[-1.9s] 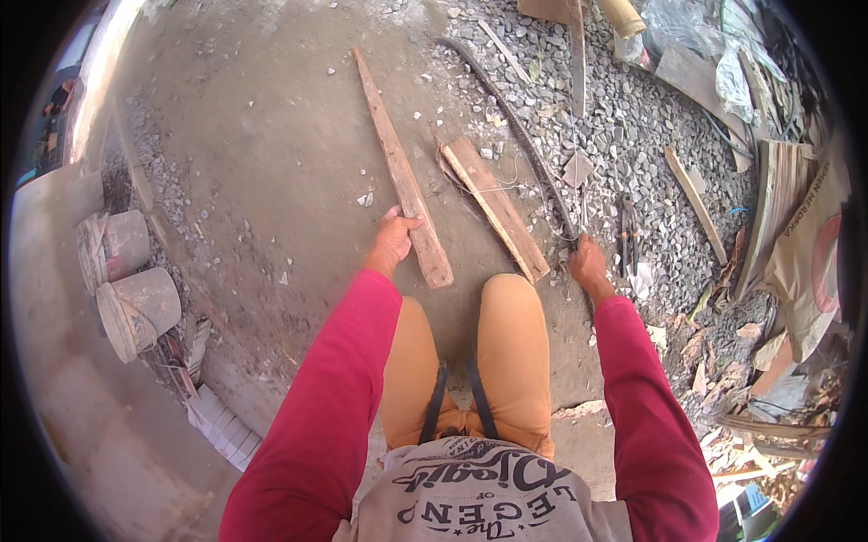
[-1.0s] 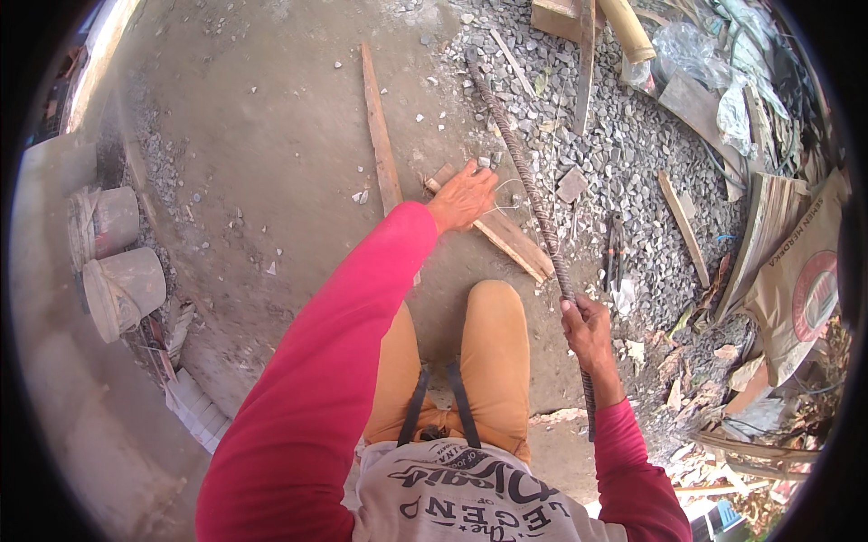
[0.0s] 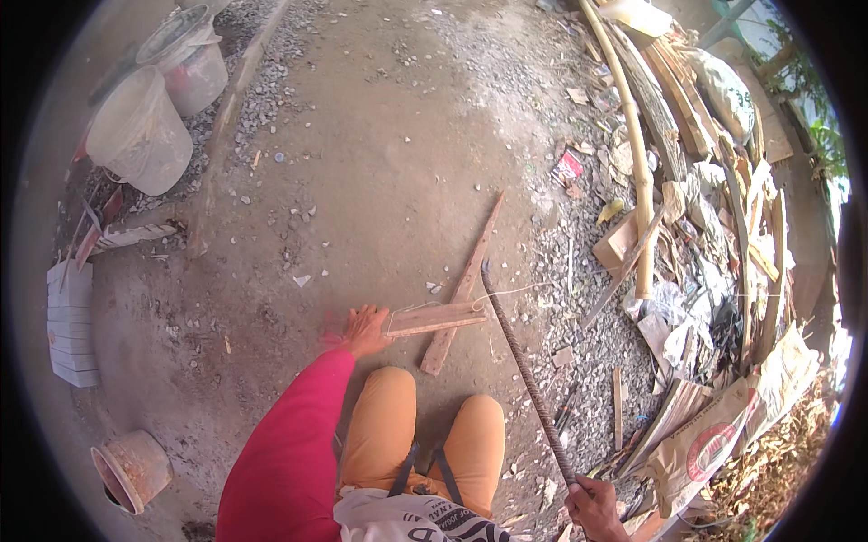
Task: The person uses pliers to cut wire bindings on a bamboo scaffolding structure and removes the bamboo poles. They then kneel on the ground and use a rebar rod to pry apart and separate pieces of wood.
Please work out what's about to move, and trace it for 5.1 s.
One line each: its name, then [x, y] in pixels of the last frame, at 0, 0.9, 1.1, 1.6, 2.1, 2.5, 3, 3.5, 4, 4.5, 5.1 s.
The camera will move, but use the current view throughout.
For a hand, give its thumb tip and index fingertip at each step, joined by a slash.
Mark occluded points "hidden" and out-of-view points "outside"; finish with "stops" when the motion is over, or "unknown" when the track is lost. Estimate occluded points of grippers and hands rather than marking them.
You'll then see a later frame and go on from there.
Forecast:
long tapered wooden plank: [467, 282] [467, 282] [467, 282] [465, 290] [464, 284] [476, 270] [481, 270] [480, 267] [473, 266] [451, 267] [453, 265]
short thick wooden block: [420, 321] [296, 360] [296, 368] stops
hooked rebar pry bar: [538, 400] [502, 411] [497, 413] [513, 445] [533, 423] [539, 412] [540, 397] [534, 397] [506, 393] [480, 386] [464, 403]
thin white string: [505, 291] [470, 286] stops
left hand: [390, 341]/[383, 315] [316, 371]/[294, 370] [423, 381]/[417, 382] [430, 360]/[420, 346] [454, 339]/[439, 323] [479, 329]/[467, 319] [477, 333]/[470, 328] [478, 333]/[474, 330] [479, 236]/[474, 219] [491, 217]/[484, 189] [488, 222]/[474, 198]
right hand: [570, 488]/[564, 491] [535, 485]/[531, 482] [526, 490]/[522, 485] [533, 513]/[525, 507] [562, 497]/[555, 489] [571, 483]/[566, 472] [575, 470]/[572, 459] [560, 474]/[563, 459] [530, 485]/[538, 467] [518, 484]/[524, 478] [508, 480]/[507, 480]

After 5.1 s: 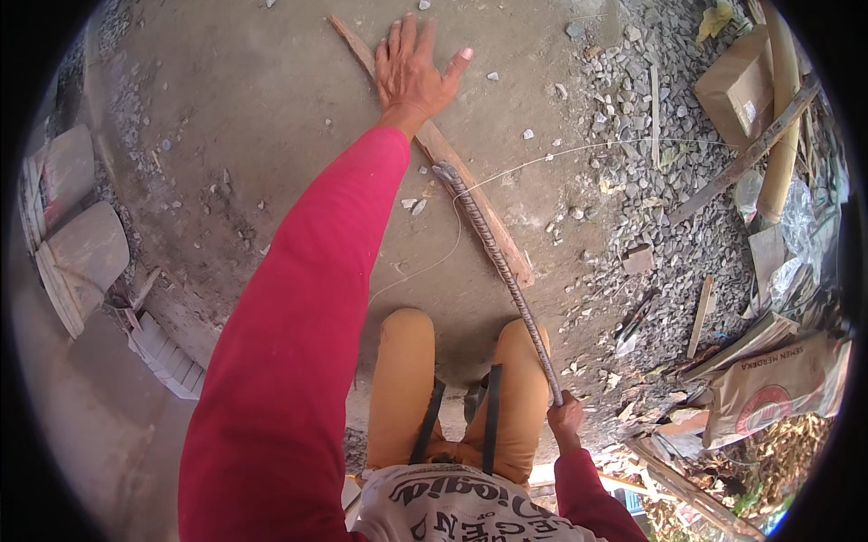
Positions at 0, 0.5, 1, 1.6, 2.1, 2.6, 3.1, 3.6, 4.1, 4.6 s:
long tapered wooden plank: [437, 146] [430, 152] [438, 145] [435, 140] [436, 143] [441, 147] [453, 148] stops
hooked rebar pry bar: [517, 291] [514, 279] [517, 266] [537, 309] [536, 360] [525, 361] [522, 362] [533, 385] [563, 397] [560, 406]
thin white string: [456, 203] [456, 203] [456, 203] [456, 203] [456, 203] [456, 203] [456, 203] [456, 203] [455, 258] [478, 160]
left hand: [469, 55]/[429, 20] [451, 52]/[418, 25] [462, 50]/[426, 18] [455, 45]/[424, 21] [451, 44]/[424, 18] [444, 164]/[433, 166] [442, 156]/[430, 158] [488, 264]/[475, 253] [398, 275]/[393, 273] [506, 227]/[519, 212]
right hand: [558, 398]/[558, 398] [561, 362]/[562, 362] [560, 360]/[566, 365] [573, 446]/[582, 458] [564, 470]/[565, 485] [549, 467]/[549, 478] [542, 465]/[545, 471] [557, 479]/[557, 492] [568, 485]/[562, 496] [554, 486]/[544, 501]

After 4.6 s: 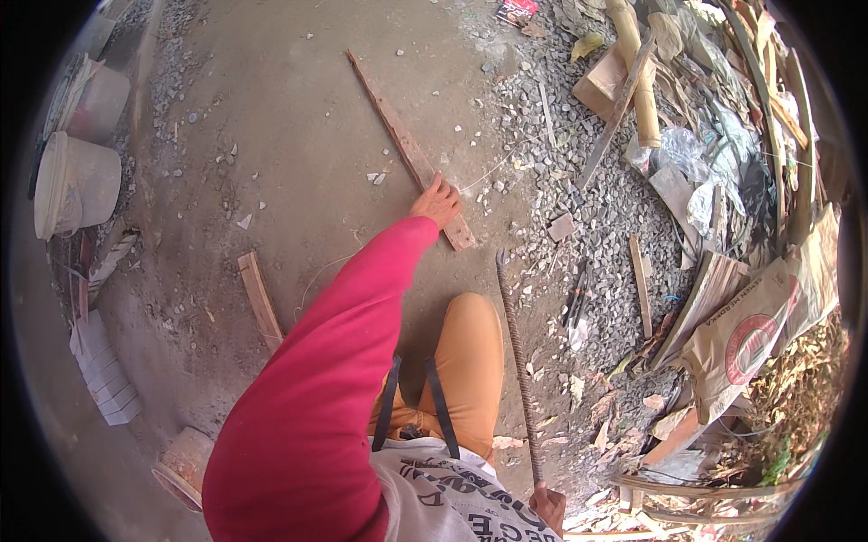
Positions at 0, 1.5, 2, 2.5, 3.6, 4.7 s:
long tapered wooden plank: [411, 153] [403, 175] [412, 172] [418, 164] [403, 181] [403, 181]
hooked rebar pry bar: [522, 382] [520, 304] [500, 289] stops
left hand: [445, 207]/[455, 198] [395, 216]/[375, 199] [413, 188]/[389, 162] [413, 194]/[391, 166] [432, 306]/[445, 292] [304, 350]/[309, 347]
right hand: [541, 480]/[534, 507] [531, 380]/[537, 394] [439, 192]/[449, 197] [413, 183]/[424, 183] [447, 299]/[450, 312] [474, 321]/[473, 327]

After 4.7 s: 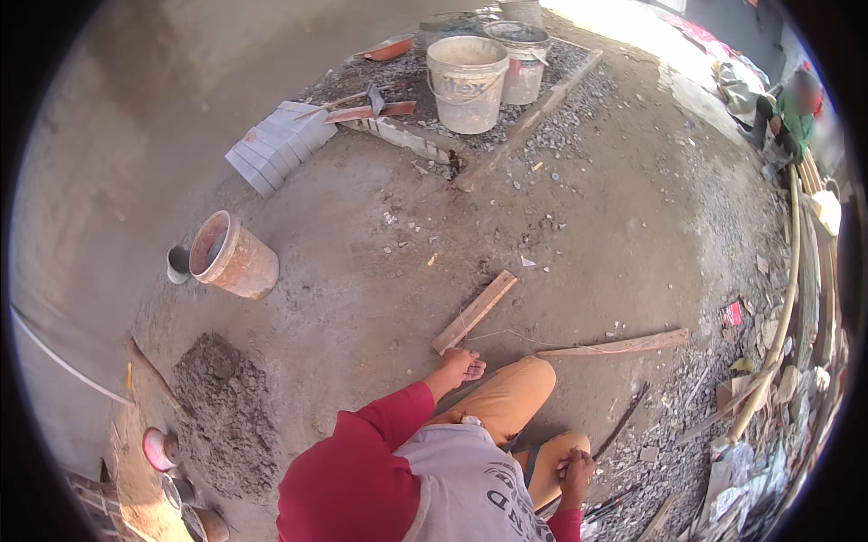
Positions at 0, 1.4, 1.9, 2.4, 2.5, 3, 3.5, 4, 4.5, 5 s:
long tapered wooden plank: [617, 347] [617, 347] [617, 347] [617, 347] [617, 347] [617, 347] [616, 346] [638, 369] stops
short thick wooden block: [475, 312] [475, 312] [475, 312] [475, 312] [475, 312] [475, 312] [455, 315] [485, 265] [644, 337] [664, 344]
hooked rebar pry bar: [605, 444] [605, 444] [605, 444] [605, 444] [605, 444] [605, 444] [605, 444] [605, 444] [610, 447] [585, 463]
thin white string: [509, 332] [509, 332] [559, 357] [565, 329] [589, 313] [587, 314] [587, 314] [602, 314] [610, 335] [655, 339]
left hand: [478, 354]/[480, 357] [583, 368]/[584, 366] [513, 352]/[495, 346] [502, 317]/[504, 311] [514, 294]/[516, 288] [504, 296]/[498, 286] [454, 340]/[441, 320] [478, 299]/[472, 277] [625, 335]/[636, 316] [648, 341]/[659, 322]
right hand: [577, 448]/[570, 453] [620, 434]/[613, 435] [628, 448]/[627, 453] [610, 428]/[607, 431] [610, 432]/[607, 435] [590, 364]/[585, 371] [595, 348]/[591, 364] [616, 380]/[615, 393] [597, 450]/[602, 457] [561, 492]/[569, 489]

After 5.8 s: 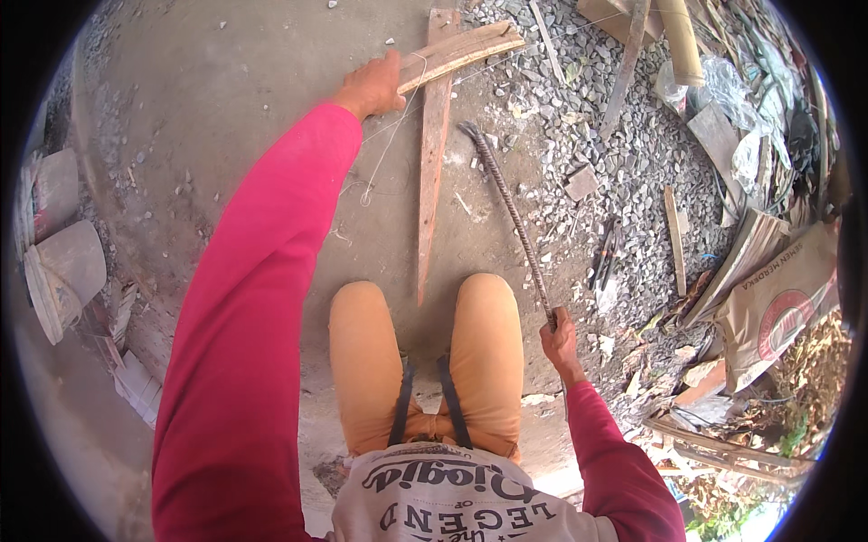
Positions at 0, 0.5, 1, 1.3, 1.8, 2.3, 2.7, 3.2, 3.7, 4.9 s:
hooked rebar pry bar: [534, 271] [640, 279] [714, 96] [694, 22] outside outside [698, 70] [686, 200] [654, 222] [557, 214]
left hand: [398, 101]/[388, 66] [412, 102]/[406, 71] [414, 95]/[409, 72] [413, 94]/[408, 70] [409, 90]/[405, 73] [409, 91]/[405, 73] [416, 93]/[412, 74] [416, 90]/[416, 69] [414, 92]/[411, 75] [456, 89]/[419, 58]
right hand: [549, 326]/[553, 314] [686, 363]/[688, 354] [794, 136]/[792, 125] unknown

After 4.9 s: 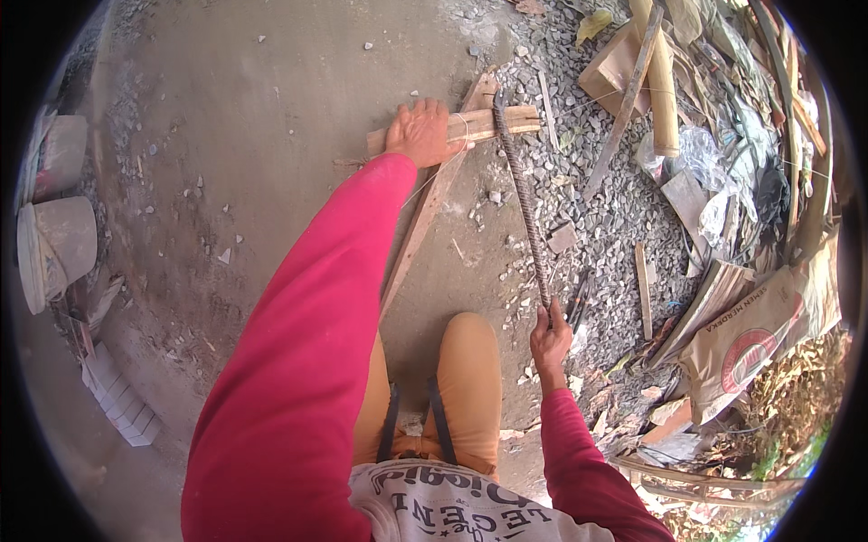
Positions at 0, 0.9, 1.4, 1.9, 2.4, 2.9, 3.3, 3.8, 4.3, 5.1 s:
hooked rebar pry bar: [538, 264] [535, 259] [512, 255] [507, 275] [498, 337] [500, 397] [503, 414] [526, 425] [535, 411] [562, 413]
left hand: [467, 147]/[438, 113] [470, 146]/[441, 111] [453, 145]/[428, 101] [451, 138]/[420, 92] [434, 207]/[450, 169] [451, 247]/[444, 244] [469, 261]/[464, 261] [547, 281]/[537, 284] [416, 233]/[407, 226] [414, 146]/[401, 115]
right hand: [542, 311]/[551, 300] [540, 301]/[550, 287] [513, 304]/[521, 294] [520, 343]/[524, 341] [513, 402]/[515, 400] [516, 441]/[515, 443] [513, 453]/[513, 455] [525, 463]/[522, 471] [534, 462]/[536, 469] [570, 464]/[575, 468]

